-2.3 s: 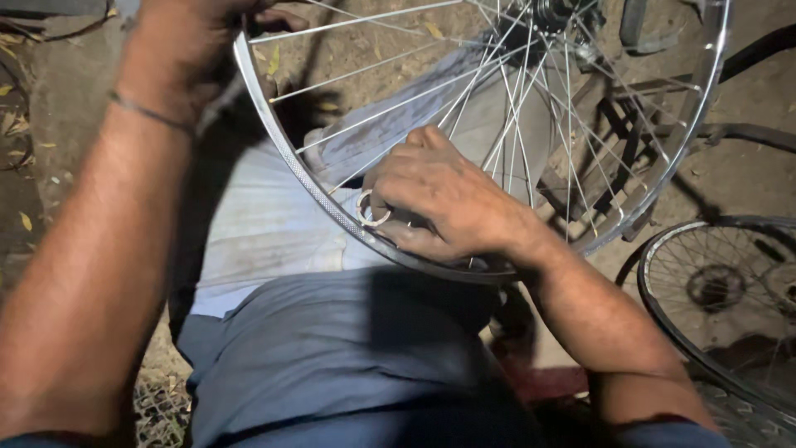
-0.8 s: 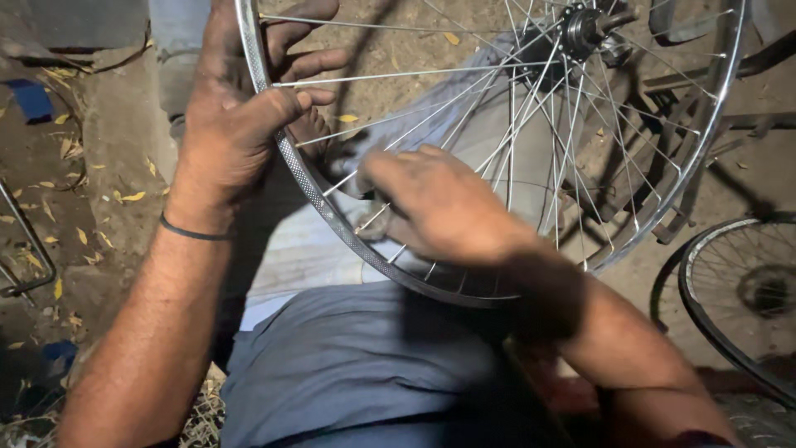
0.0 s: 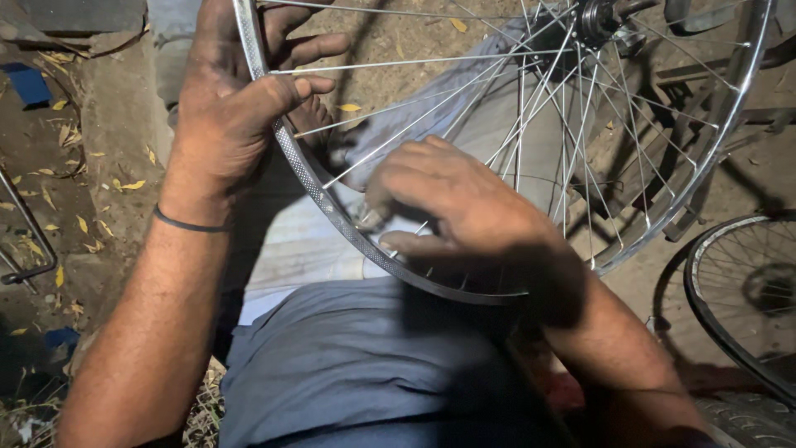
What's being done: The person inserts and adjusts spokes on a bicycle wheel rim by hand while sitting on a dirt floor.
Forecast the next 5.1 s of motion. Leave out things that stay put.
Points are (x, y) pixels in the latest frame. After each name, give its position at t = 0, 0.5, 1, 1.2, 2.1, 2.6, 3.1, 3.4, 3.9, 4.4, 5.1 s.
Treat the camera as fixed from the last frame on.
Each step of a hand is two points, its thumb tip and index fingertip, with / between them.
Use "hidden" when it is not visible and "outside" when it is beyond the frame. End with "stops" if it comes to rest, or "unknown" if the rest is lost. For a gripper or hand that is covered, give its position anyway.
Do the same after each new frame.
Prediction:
silver spoked bicycle wheel: (541, 62) (529, 57) (540, 83) (538, 83) (501, 88) (557, 50) outside outside outside outside outside
ring-shaped metal spoke wrench: (369, 217) (426, 208) (454, 171) (493, 164) (587, 147) (598, 160) hidden hidden hidden hidden hidden
left hand: (298, 86)/outside (280, 69)/outside (282, 49)/outside (280, 40)/outside outside (320, 48)/outside (312, 44)/outside unknown
right hand: (383, 243)/(376, 208) (439, 218)/(415, 187) (464, 199)/(452, 178) (504, 193)/(499, 168) (586, 166)/(590, 151) (603, 173)/(606, 161) (607, 29)/(587, 35) outside (438, 27)/(428, 29) (460, 9)/(448, 11) (402, 30)/(394, 20)

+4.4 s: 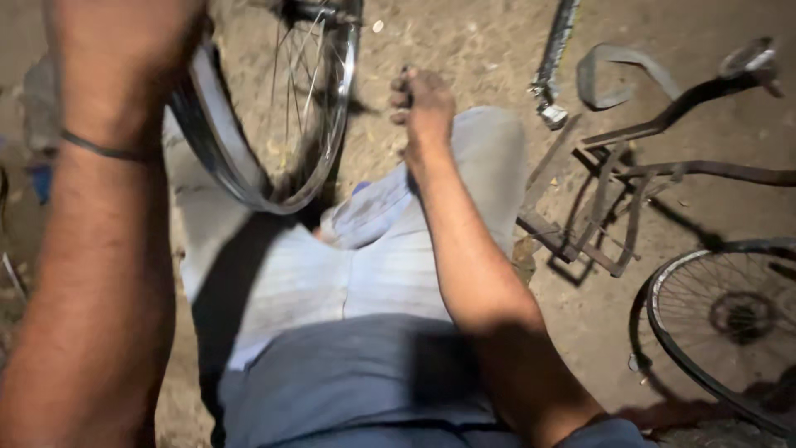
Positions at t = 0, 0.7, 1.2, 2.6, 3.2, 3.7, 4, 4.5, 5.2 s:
silver spoked bicycle wheel: (286, 50) outside outside (349, 84) (339, 85) (349, 93) (354, 91) (355, 91) (343, 99)
ring-shaped metal spoke wrench: hidden hidden hidden hidden hidden (318, 128) (325, 130) (339, 135) hidden
left hand: (214, 56)/outside outside (248, 48)/outside (280, 107)/(273, 45) (283, 115)/(263, 46) (279, 129)/(263, 69) (278, 137)/(257, 72) (283, 137)/(238, 69) (280, 132)/(243, 73)
right hand: (416, 75)/(406, 76) (369, 92)/(362, 84) (353, 106)/(341, 103) (335, 115)/(324, 99) (328, 100)/(310, 93) (326, 145)/(312, 109) (303, 143)/(291, 106) (303, 132)/(317, 107) (305, 162)/(305, 126)

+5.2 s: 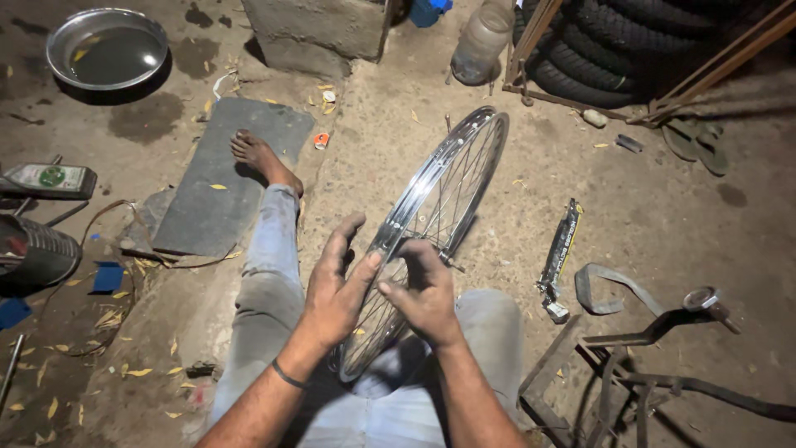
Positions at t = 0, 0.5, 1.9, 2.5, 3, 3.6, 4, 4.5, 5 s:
silver spoked bicycle wheel: (420, 243) (427, 226) (451, 220) (446, 219) (430, 220) (433, 216) (431, 214) (437, 216) (439, 220)
ring-shaped metal spoke wrench: hidden hidden hidden hidden (417, 241) (401, 249) (390, 255) hidden hidden
left hand: (376, 256)/(357, 216) (360, 285)/(364, 295) (383, 276)/(379, 293) (381, 278)/(379, 296) (369, 261)/(372, 282) (368, 259)/(352, 262) (367, 260)/(347, 259) (373, 264)/(348, 259) (364, 280)/(352, 278)
right hand: (381, 281)/(389, 255) (392, 250)/(409, 241) (404, 235)/(411, 215) (407, 243)/(419, 219) (412, 259)/(421, 243) (394, 255)/(384, 239) (381, 261)/(387, 241) (378, 262)/(381, 247) (377, 270)/(379, 250)

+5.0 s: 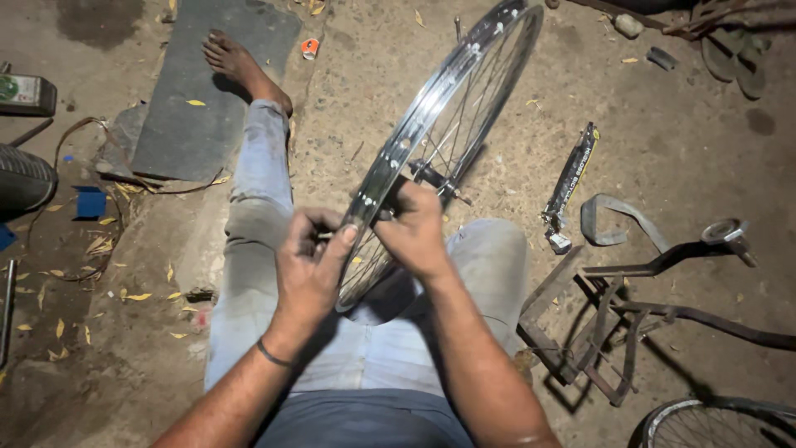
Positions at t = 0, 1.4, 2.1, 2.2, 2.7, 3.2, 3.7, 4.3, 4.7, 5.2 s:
silver spoked bicycle wheel: (435, 156) (415, 158) (407, 176) (404, 173) (409, 177) (410, 179) (395, 156) (399, 157) (411, 163) (410, 148)
ring-shaped metal spoke wrench: hidden (378, 191) hidden hidden hidden (420, 190) (368, 169) hidden hidden hidden
left hand: (351, 224)/(337, 221) (363, 169)/(343, 134) (360, 177)/(338, 143) (358, 176)/(333, 142) (353, 207)/(339, 194) (378, 191)/(367, 212) (335, 166)/(329, 151) (341, 178)/(326, 151) (353, 179)/(329, 148) (350, 174)/(327, 146)
right hand: (365, 212)/(367, 190) (379, 193)/(378, 171) (350, 188)/(356, 167) (366, 196)/(370, 174) (359, 203)/(362, 170) (399, 192)/(415, 182) (378, 193)/(380, 163) (352, 204)/(362, 174) (366, 201)/(375, 187) (367, 200)/(382, 182)

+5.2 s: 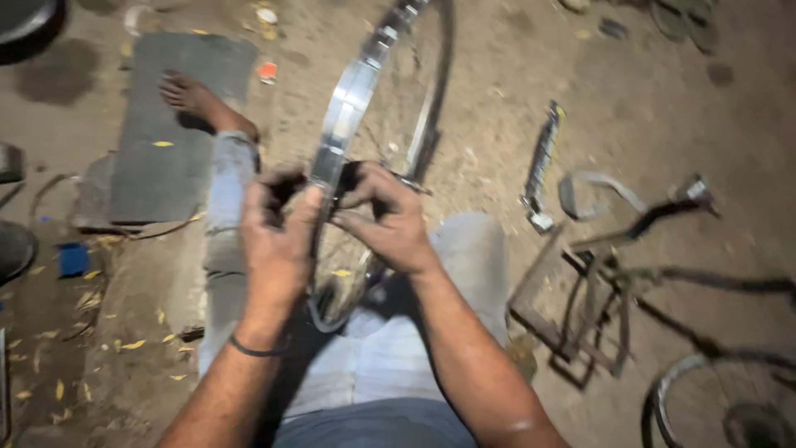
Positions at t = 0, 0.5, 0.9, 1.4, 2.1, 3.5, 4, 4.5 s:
silver spoked bicycle wheel: (373, 162) (414, 162) (403, 154) (389, 160) (379, 157) (390, 176) (365, 190) (366, 190)
ring-shaped metal spoke wrench: hidden hidden (403, 157) hidden hidden hidden (378, 189) (369, 201)
left hand: (317, 195)/(292, 171) (332, 203)/(326, 219) (327, 190)/(321, 198) (325, 190)/(313, 158) (307, 183)/(280, 151) (339, 226)/(331, 229) (330, 204)/(323, 212) (330, 204)/(312, 179)
right hand: (338, 218)/(350, 198) (363, 194)/(374, 170) (386, 188)/(403, 171) (337, 200)/(333, 196) (333, 224)/(335, 200) (346, 192)/(358, 176) (367, 205)/(375, 187) (361, 217)/(349, 209)

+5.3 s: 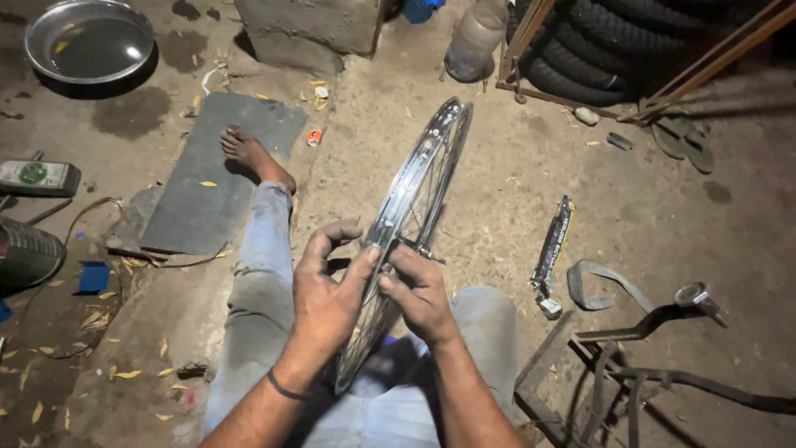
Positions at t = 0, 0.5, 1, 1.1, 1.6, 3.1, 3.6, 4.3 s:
left hand: (372, 251)/(356, 228) (380, 256)/(363, 232) (369, 251)/(353, 229) (367, 250)/(347, 227) (365, 248)/(342, 228) (373, 259)/(357, 236) (384, 252)/(377, 262) (359, 243)/(346, 224)
right hand: (378, 275)/(371, 251) (393, 261)/(374, 249) (362, 261)/(370, 250) (357, 268)/(361, 254) (357, 263)/(361, 247) (366, 253)/(379, 241) (401, 246)/(410, 238) (372, 255)/(357, 242)

